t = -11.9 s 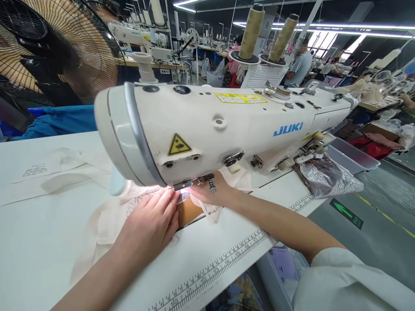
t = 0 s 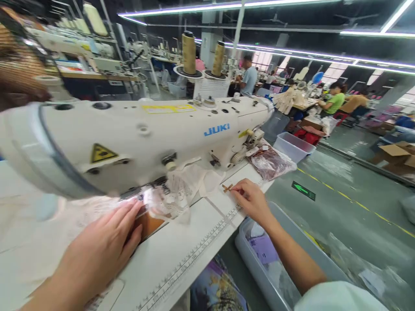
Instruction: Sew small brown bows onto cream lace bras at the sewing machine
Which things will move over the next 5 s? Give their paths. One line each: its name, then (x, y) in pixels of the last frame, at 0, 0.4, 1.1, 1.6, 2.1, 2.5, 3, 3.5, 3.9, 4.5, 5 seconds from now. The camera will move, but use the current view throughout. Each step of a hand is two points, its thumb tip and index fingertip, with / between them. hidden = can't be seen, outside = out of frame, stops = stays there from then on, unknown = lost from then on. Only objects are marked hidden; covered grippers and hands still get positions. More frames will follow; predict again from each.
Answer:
cream lace bra: (152, 200) (89, 214) (76, 222) (80, 224) (75, 224) (79, 222) (79, 222) (80, 222) (77, 224) stops
small brown bow: (226, 187) (131, 221) hidden hidden hidden hidden hidden hidden hidden hidden hidden
left hand: (137, 233)/(144, 212) (129, 233)/(139, 215) (126, 231)/(137, 207) (126, 233)/(137, 206) (129, 235)/(138, 206) (129, 234)/(136, 206) (127, 235)/(137, 206) (129, 235)/(138, 207) stops
right hand: (232, 191)/(231, 194) (135, 220)/(139, 223) unknown

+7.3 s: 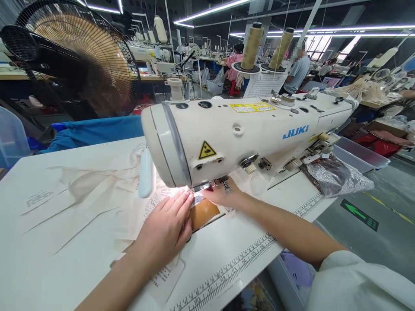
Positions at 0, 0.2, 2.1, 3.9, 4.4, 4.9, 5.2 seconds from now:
cream lace bra: (156, 199) (155, 198) (150, 203) (117, 178) stops
cream lace bra: hidden hidden hidden hidden outside outside (188, 217)
left hand: (189, 217)/(197, 196) (189, 217)/(194, 197) (185, 206)/(187, 190) unknown

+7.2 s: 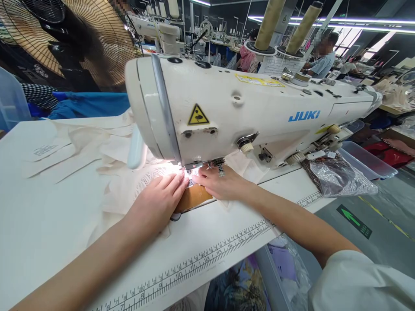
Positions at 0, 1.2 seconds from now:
right hand: (206, 179)/(200, 182) (244, 183)/(236, 181)

